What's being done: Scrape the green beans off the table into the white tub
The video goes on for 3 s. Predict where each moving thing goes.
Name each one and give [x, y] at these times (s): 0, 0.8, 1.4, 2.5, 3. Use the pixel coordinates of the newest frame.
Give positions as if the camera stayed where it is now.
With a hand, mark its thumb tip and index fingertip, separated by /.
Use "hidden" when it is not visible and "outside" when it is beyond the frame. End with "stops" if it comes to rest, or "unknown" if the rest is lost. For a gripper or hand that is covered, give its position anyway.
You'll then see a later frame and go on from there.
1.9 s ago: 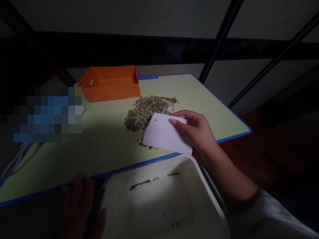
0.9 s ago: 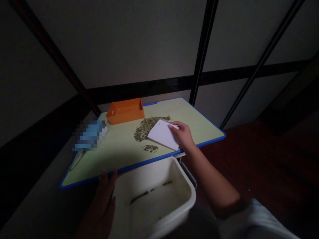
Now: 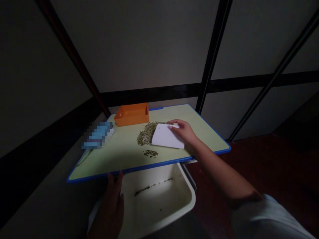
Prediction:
white plastic scraper: [167, 136] [169, 140] [169, 140] [171, 143] [168, 154]
left hand: [119, 193]/[119, 173] [129, 192]/[131, 174] [137, 180]/[130, 165] unknown
right hand: [168, 128]/[168, 125] [168, 133]/[170, 132] [168, 132]/[170, 131] [169, 134]/[171, 133] [174, 158]/[171, 159]

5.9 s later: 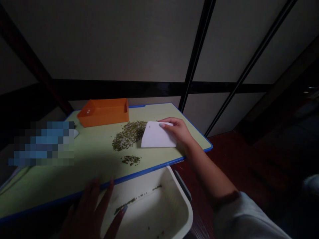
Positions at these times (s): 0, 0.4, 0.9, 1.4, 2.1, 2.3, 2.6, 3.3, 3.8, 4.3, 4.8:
white plastic scraper: [158, 135] [157, 141] [156, 145] [156, 145] [155, 147] [154, 147] [151, 148] [150, 154] [151, 149] [141, 138] [142, 146]
right hand: [162, 124]/[161, 122] [157, 131]/[156, 129] [154, 134]/[154, 133] [153, 135]/[153, 134] [153, 137]/[152, 135] [153, 137]/[152, 135] [150, 138]/[149, 136] [147, 145]/[146, 142] [151, 138]/[150, 136] [138, 127]/[137, 125] [137, 134]/[134, 133]

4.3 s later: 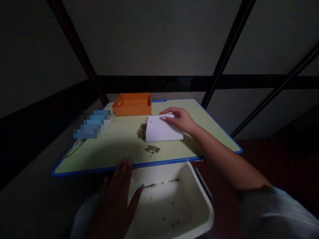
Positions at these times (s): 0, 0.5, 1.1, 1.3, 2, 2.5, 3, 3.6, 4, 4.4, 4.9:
white plastic scraper: [163, 129] [164, 137] [168, 139] [167, 139] [165, 139] [167, 137] [160, 136] [157, 138] [157, 140] stops
right hand: [161, 118]/[160, 116] [160, 124]/[157, 123] [163, 127]/[160, 126] [162, 128]/[159, 127] [161, 127]/[157, 126] [162, 127]/[159, 125] [161, 125]/[154, 123] [160, 136]/[153, 130] [159, 137]/[152, 132] stops

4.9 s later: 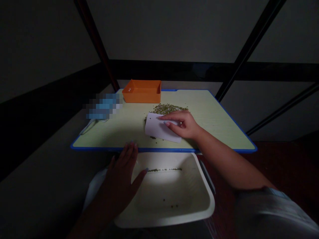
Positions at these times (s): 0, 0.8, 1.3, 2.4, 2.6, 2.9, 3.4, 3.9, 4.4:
white plastic scraper: [162, 127] [162, 128] [161, 128] [159, 130] [159, 129] [159, 129] [159, 131] [159, 132] [159, 134]
right hand: [166, 125]/[158, 121] [166, 125]/[158, 121] [165, 127]/[156, 122] [164, 127]/[157, 123] [165, 124]/[158, 114] [165, 123]/[158, 115] [165, 122]/[156, 116] [164, 122]/[155, 118] [164, 123]/[154, 121]

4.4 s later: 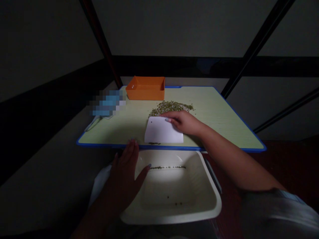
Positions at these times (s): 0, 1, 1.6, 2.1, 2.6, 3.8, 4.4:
white plastic scraper: [163, 131] [164, 132] [165, 133] [170, 115] [179, 120] [184, 121] [183, 123]
left hand: [146, 165]/[138, 144] [141, 161]/[139, 145] [136, 159]/[137, 145] [131, 155]/[137, 139] stops
right hand: [168, 120]/[158, 118] [170, 122]/[161, 119] [168, 121]/[159, 120] [178, 106]/[171, 102] [183, 107]/[177, 108] [185, 107]/[178, 108] [183, 109]/[177, 111]

